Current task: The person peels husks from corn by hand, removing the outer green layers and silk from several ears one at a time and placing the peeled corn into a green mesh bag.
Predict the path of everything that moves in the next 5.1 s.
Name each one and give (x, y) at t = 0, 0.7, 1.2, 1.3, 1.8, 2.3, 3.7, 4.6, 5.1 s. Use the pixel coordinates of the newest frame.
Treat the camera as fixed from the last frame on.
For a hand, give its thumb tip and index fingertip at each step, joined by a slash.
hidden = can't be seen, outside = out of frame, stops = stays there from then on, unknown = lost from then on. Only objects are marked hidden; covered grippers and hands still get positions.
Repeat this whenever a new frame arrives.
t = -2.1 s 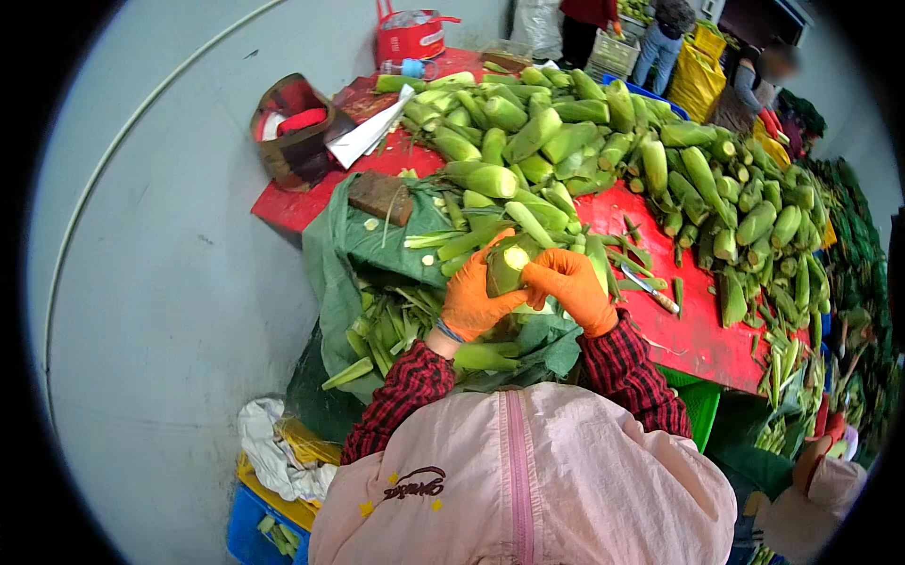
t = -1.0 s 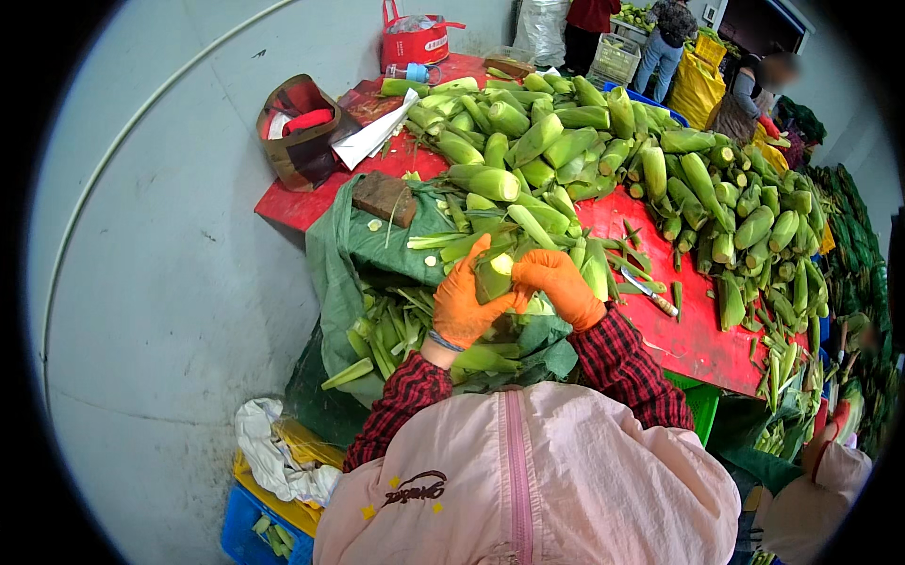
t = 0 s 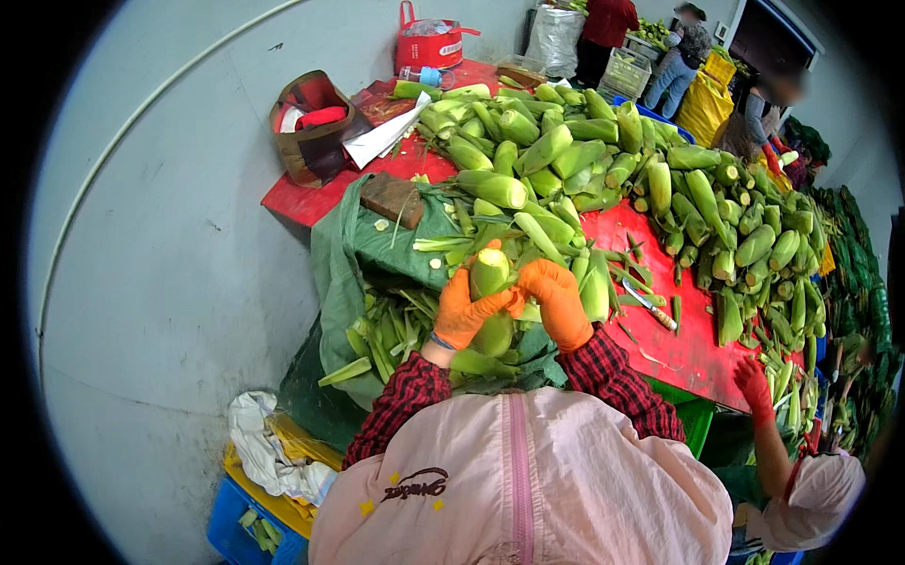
ear of corn: (491, 297) (439, 295) (432, 296) (435, 301) (446, 307) (457, 310) (476, 283) (551, 245) (516, 277)
left hand: (507, 294)/(497, 248) (393, 255)/(428, 250) (411, 261)/(423, 246) (424, 267)/(430, 251) (437, 269)/(452, 254) (448, 273)/(459, 259) (456, 259)/(450, 241) (398, 270)/(388, 259) (504, 257)/(504, 242)
right hand: (525, 278)/(521, 289) (516, 320)/(523, 331) (436, 279)/(446, 269) (438, 282)/(446, 275) (461, 279)/(466, 282) (475, 277)/(474, 281) (470, 299)/(484, 271) (574, 226)/(556, 215) (530, 249)/(507, 233)

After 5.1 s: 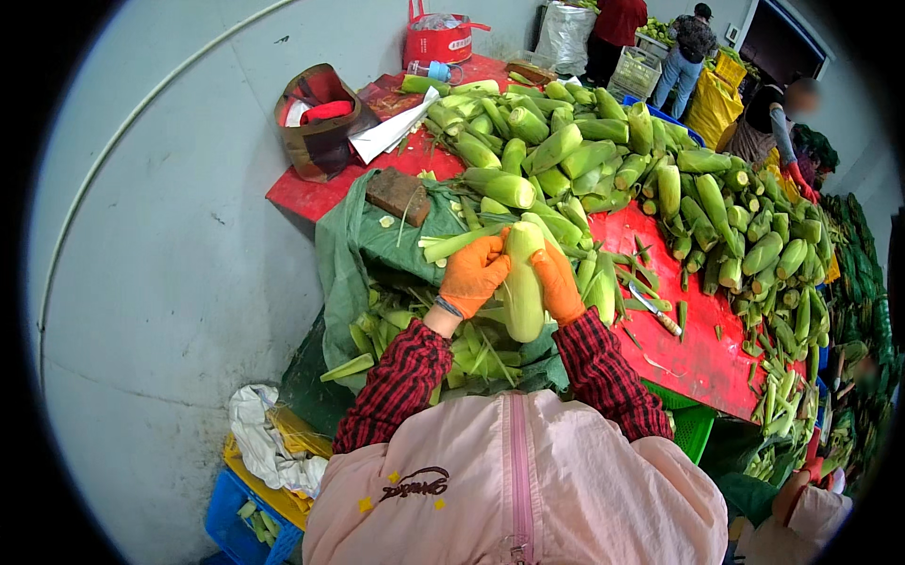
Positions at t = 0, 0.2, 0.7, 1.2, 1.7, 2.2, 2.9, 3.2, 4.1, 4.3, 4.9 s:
ear of corn: (523, 281) (527, 286) (514, 293) (613, 300) hidden hidden hidden hidden hidden hidden hidden
ear of corn: (731, 273) (731, 273) (731, 273) (731, 273) (731, 273) (732, 262) (590, 258) (505, 277) (478, 315) (434, 290) (420, 288)
left hand: (512, 261)/(512, 245) (516, 264)/(513, 252) (498, 277)/(498, 258) (387, 278)/(386, 271) (370, 278)/(355, 264) (386, 287)/(378, 277) (599, 271)/(592, 220) (526, 298)/(504, 238) (452, 270)/(476, 257) (384, 251)/(423, 248) (400, 255)/(410, 247)
right hand: (538, 254)/(516, 236) (542, 255)/(515, 240) (514, 271)/(513, 240) (652, 292)/(630, 258) (694, 373)/(696, 372) (717, 279)/(728, 291) (583, 311)/(602, 263) (523, 274)/(524, 288) (485, 293)/(479, 302) (510, 302)/(510, 316) (434, 273)/(450, 274)

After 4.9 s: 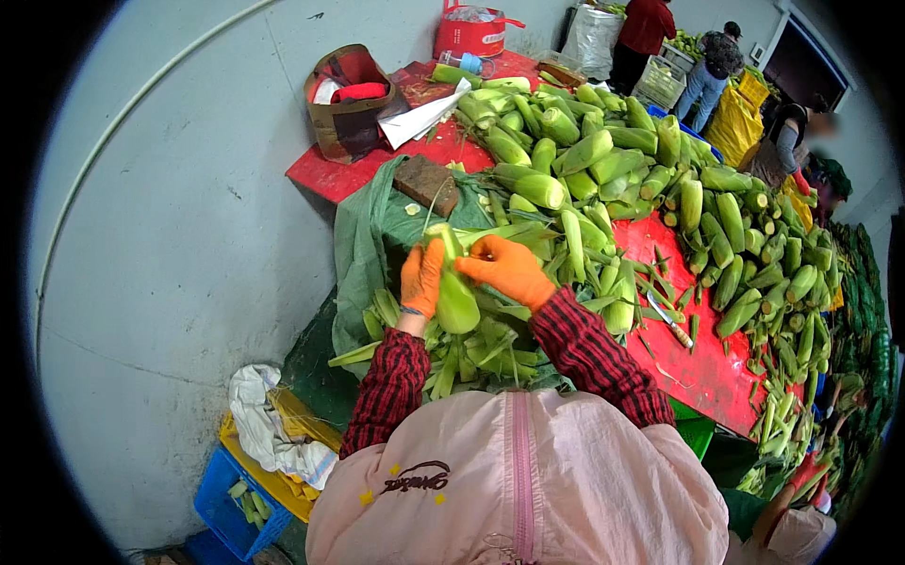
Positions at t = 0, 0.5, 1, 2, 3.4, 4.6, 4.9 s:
ear of corn: (451, 280) (471, 290) (430, 267) (480, 311) (401, 282) (697, 449) (677, 464)
green woven sack: (419, 277) (419, 277) (419, 277) (419, 277) (419, 277) (430, 330) (427, 340)
left hand: (432, 243)/(440, 237) (470, 256)/(463, 241) (386, 236)/(417, 235) (469, 266)/(501, 249) (352, 257)/(387, 239) (376, 374)/(381, 386) (364, 423)/(373, 436)
right hand: (468, 266)/(482, 268) (498, 267)/(497, 272) (555, 276)/(544, 276) (497, 288)/(506, 291) (511, 259)/(510, 256) (701, 438)/(703, 442) (689, 454)/(691, 462)

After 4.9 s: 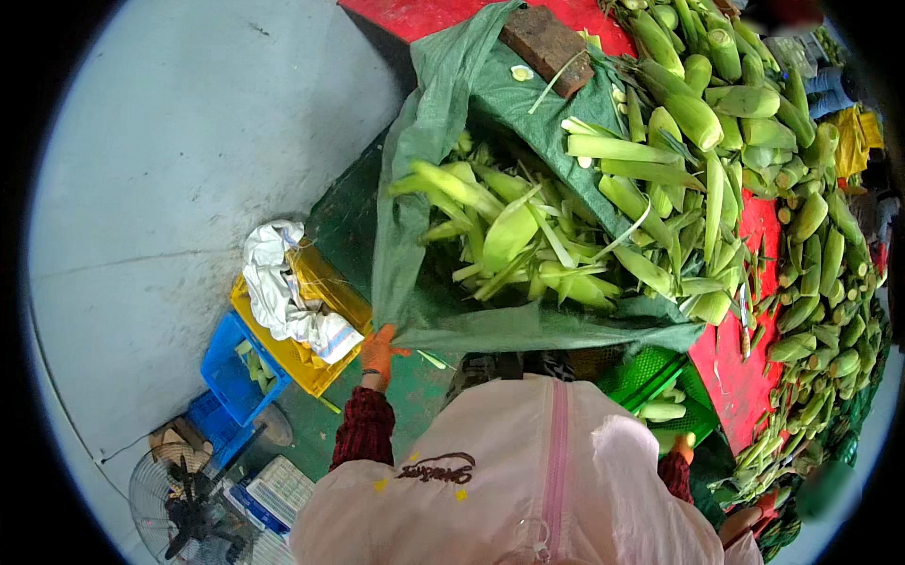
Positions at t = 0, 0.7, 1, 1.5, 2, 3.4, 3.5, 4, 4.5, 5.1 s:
ear of corn: (722, 193) (722, 193) (722, 193) (722, 193) (702, 168) (644, 275) (643, 285) (567, 225) (596, 272) (609, 257)
green woven sack: (488, 230) (499, 208) (490, 206) (495, 196) (520, 194) stops
left hand: (393, 322)/(400, 334) (392, 318)/(390, 316) (391, 304)/(396, 311) (390, 303)/(392, 313) (370, 317)/(353, 309) (667, 295)/(662, 216) (667, 294)/(666, 221) (492, 145)/(533, 134) (625, 239)/(637, 189) (635, 224)/(622, 182)
right hand: (682, 435)/(679, 441) (719, 228)/(745, 223) (560, 262)/(585, 237) (671, 247)/(694, 231) (700, 190)/(723, 165) (695, 287)/(679, 297) (688, 294)/(675, 300) (684, 333)/(678, 342) (618, 267)/(610, 240) (639, 244)/(633, 241)

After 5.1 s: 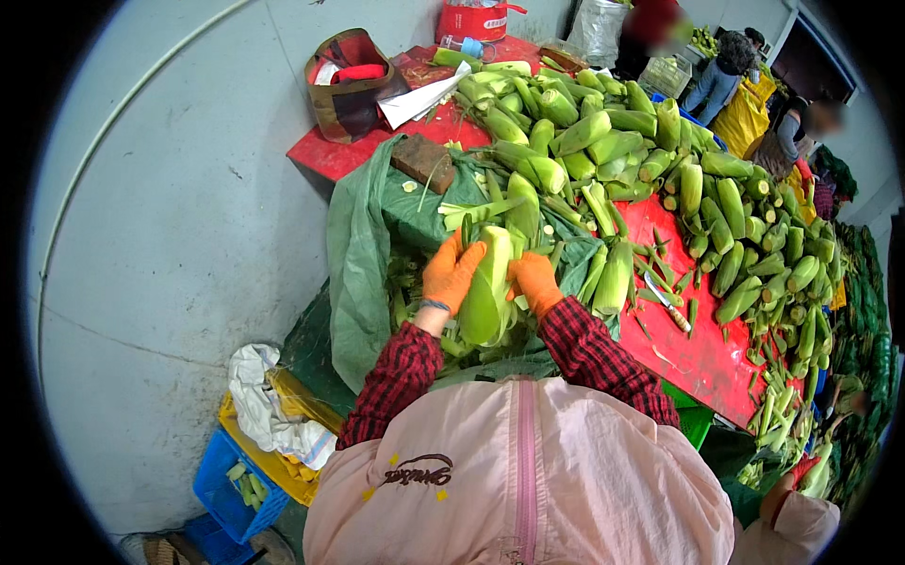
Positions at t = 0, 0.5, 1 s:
ear of corn: (486, 285) (464, 271) (456, 272)
left hand: (479, 246)/(473, 229) (467, 248)/(461, 242) (465, 251)/(453, 241)
right hand: (509, 268)/(506, 270) (504, 273)/(504, 276) (463, 282)/(473, 257)

